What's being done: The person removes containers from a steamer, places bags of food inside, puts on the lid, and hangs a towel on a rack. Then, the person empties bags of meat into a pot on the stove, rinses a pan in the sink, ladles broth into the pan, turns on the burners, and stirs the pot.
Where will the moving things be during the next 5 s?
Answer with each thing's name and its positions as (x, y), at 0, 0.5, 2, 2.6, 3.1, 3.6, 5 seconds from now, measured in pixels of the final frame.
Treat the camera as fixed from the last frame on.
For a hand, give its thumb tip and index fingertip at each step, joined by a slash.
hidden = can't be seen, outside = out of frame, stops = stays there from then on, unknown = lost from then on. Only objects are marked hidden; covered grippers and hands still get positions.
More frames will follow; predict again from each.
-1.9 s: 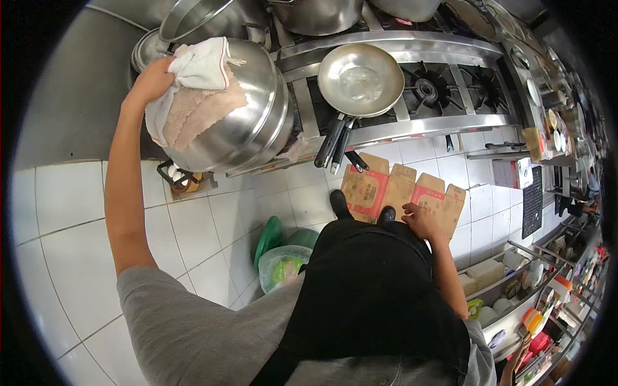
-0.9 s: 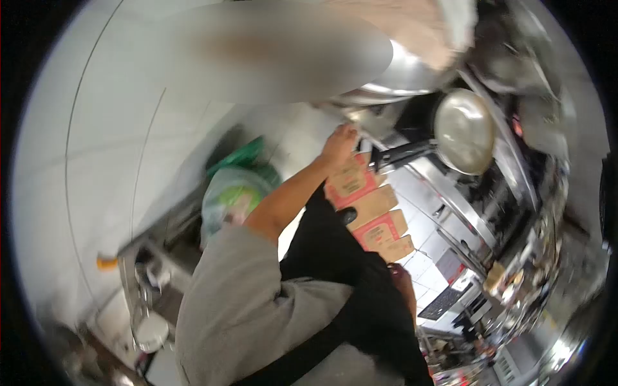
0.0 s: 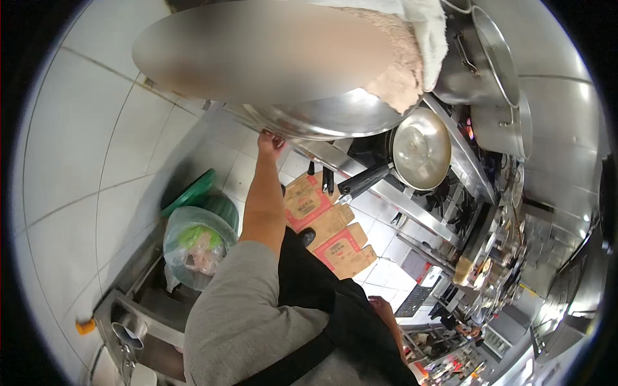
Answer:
white towel: (427, 34) (427, 34) (430, 303) (391, 345) outside outside outside
beige towel: (398, 63) (398, 63) (427, 359) (330, 385) outside outside outside
left hand: (266, 129)/(271, 131) (310, 186)/(312, 180) (470, 337)/(462, 336) (407, 374)/(405, 373) outside outside outside
right hand: (370, 301)/(368, 298) (363, 295)/(361, 291) (414, 383)/(418, 373) outside outside outside outside

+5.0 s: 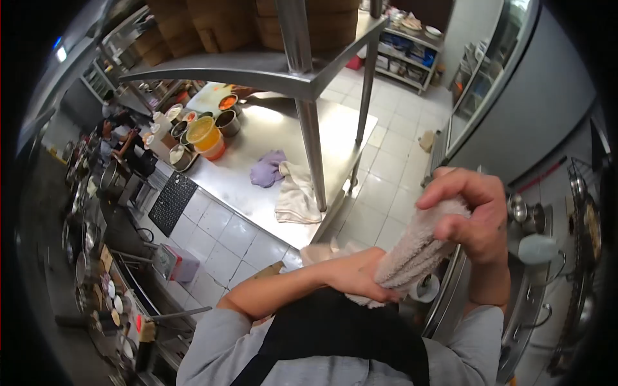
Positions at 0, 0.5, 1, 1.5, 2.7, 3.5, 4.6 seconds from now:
beige towel: (413, 251) (363, 156) (265, 47) (301, 46) (268, 129) (279, 92) (296, 47)
left hand: (390, 298)/(403, 272) (271, 195)/(270, 165) (245, 39)/(260, 28) (283, 31)/(297, 19) (293, 110)/(313, 70) (290, 78)/(276, 28) (227, 16)/(227, 11)
right hand: (430, 240)/(423, 204) (472, 134)/(469, 117) (342, 40)/(328, 15) (341, 27)/(327, 2) (304, 181)/(313, 182) (308, 34)/(301, 27) (368, 91)/(377, 100)

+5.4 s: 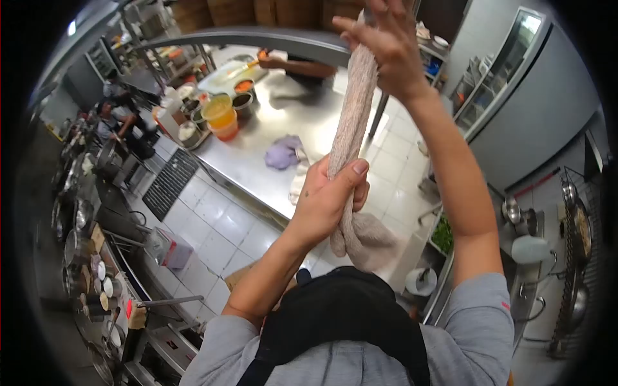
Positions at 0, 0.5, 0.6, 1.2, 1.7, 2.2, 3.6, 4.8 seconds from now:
white towel: (300, 181) (300, 181) (300, 181) (341, 209) (444, 197) (437, 134) (439, 61) (386, 5)
beige towel: (352, 125) (344, 145) (341, 144) (344, 80) stops
left hand: (363, 162)/(357, 182) (330, 235)/(328, 235) (318, 250)/(314, 253) (353, 218)/(349, 217) (436, 178)/(434, 184) (448, 122)/(445, 122) (442, 70)/(437, 68) (398, 14)/(390, 7)
right hand: (343, 33)/(341, 23) (347, 62)/(353, 63) (349, 81)/(348, 82) (399, 245)/(397, 236) (457, 190)/(451, 187) (442, 137)/(440, 130) (448, 50)/(441, 36) (380, 6)/outside

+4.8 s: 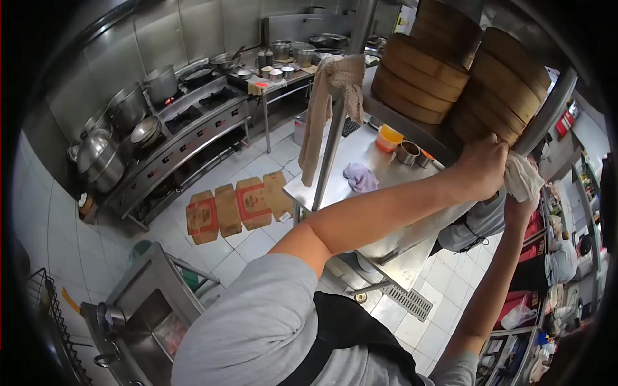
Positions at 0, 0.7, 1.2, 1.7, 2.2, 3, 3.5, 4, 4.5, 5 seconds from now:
white towel: (517, 179) (459, 218) (474, 186) (500, 165) (478, 178) (500, 166) (378, 237) hidden hidden hidden
plastic bag of pink meat chunks: (174, 335) (174, 335) (174, 335) (174, 335) (174, 335) (174, 335) (174, 335) (188, 335) (180, 333) (169, 333)
left hand: (497, 171)/(497, 155) (509, 199)/(501, 195) (489, 189)/(495, 185) (490, 172)/(508, 157) (505, 174)/(509, 168) (479, 138)/(483, 124) (175, 305)/(169, 304) (193, 340)/(197, 344) (181, 344)/(181, 344) (158, 342)/(157, 341)
right hand: (512, 175)/(516, 161) (494, 200)/(485, 201) (457, 230)/(453, 231) (527, 157)/(530, 151) (509, 200)/(517, 194) (520, 196)/(517, 202) (304, 287)/(301, 284) (244, 272)/(246, 272) (248, 261)/(249, 259) (246, 251)/(247, 249)

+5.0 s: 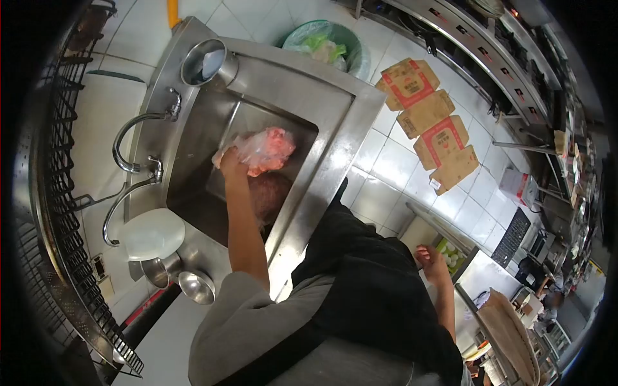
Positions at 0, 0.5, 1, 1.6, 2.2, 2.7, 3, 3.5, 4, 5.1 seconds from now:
plastic bag of pink meat chunks: (259, 152) (232, 148) (406, 34) hidden outside outside outside outside outside outside
left hand: (235, 145)/(236, 139) (197, 141)/(194, 133) outside unknown
right hand: (418, 254)/(419, 249) (437, 209)/(437, 205) (502, 126)/(496, 124) (534, 73)/(530, 72) (528, 53)/(523, 53) (505, 10)/(503, 4) (501, 13)/(498, 9) outside (503, 2)/(505, 3) outside

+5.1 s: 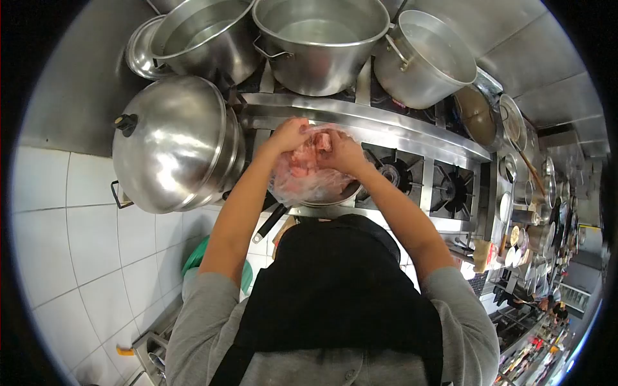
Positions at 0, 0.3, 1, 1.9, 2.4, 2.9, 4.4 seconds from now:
plastic bag of pink meat chunks: (315, 159) (315, 161) (320, 159) (316, 155) (309, 145) (425, 71) (454, 61)
plastic bag of smaller meat pieces: hidden hidden hidden (289, 170) (304, 185) (330, 162) (330, 162)
left hand: (309, 135)/(306, 129) (306, 123)/(300, 124) (310, 123)/(305, 123) (325, 197)/(316, 170) (340, 214)/(344, 191) (355, 119)/(353, 107) (465, 19)/(455, 26)
right hand: (323, 160)/(330, 130) (323, 159)/(328, 133) (328, 154)/(333, 138) (346, 141)/(348, 142) (338, 122)/(339, 121) (449, 25)/(452, 27) (462, 43)/(463, 44)

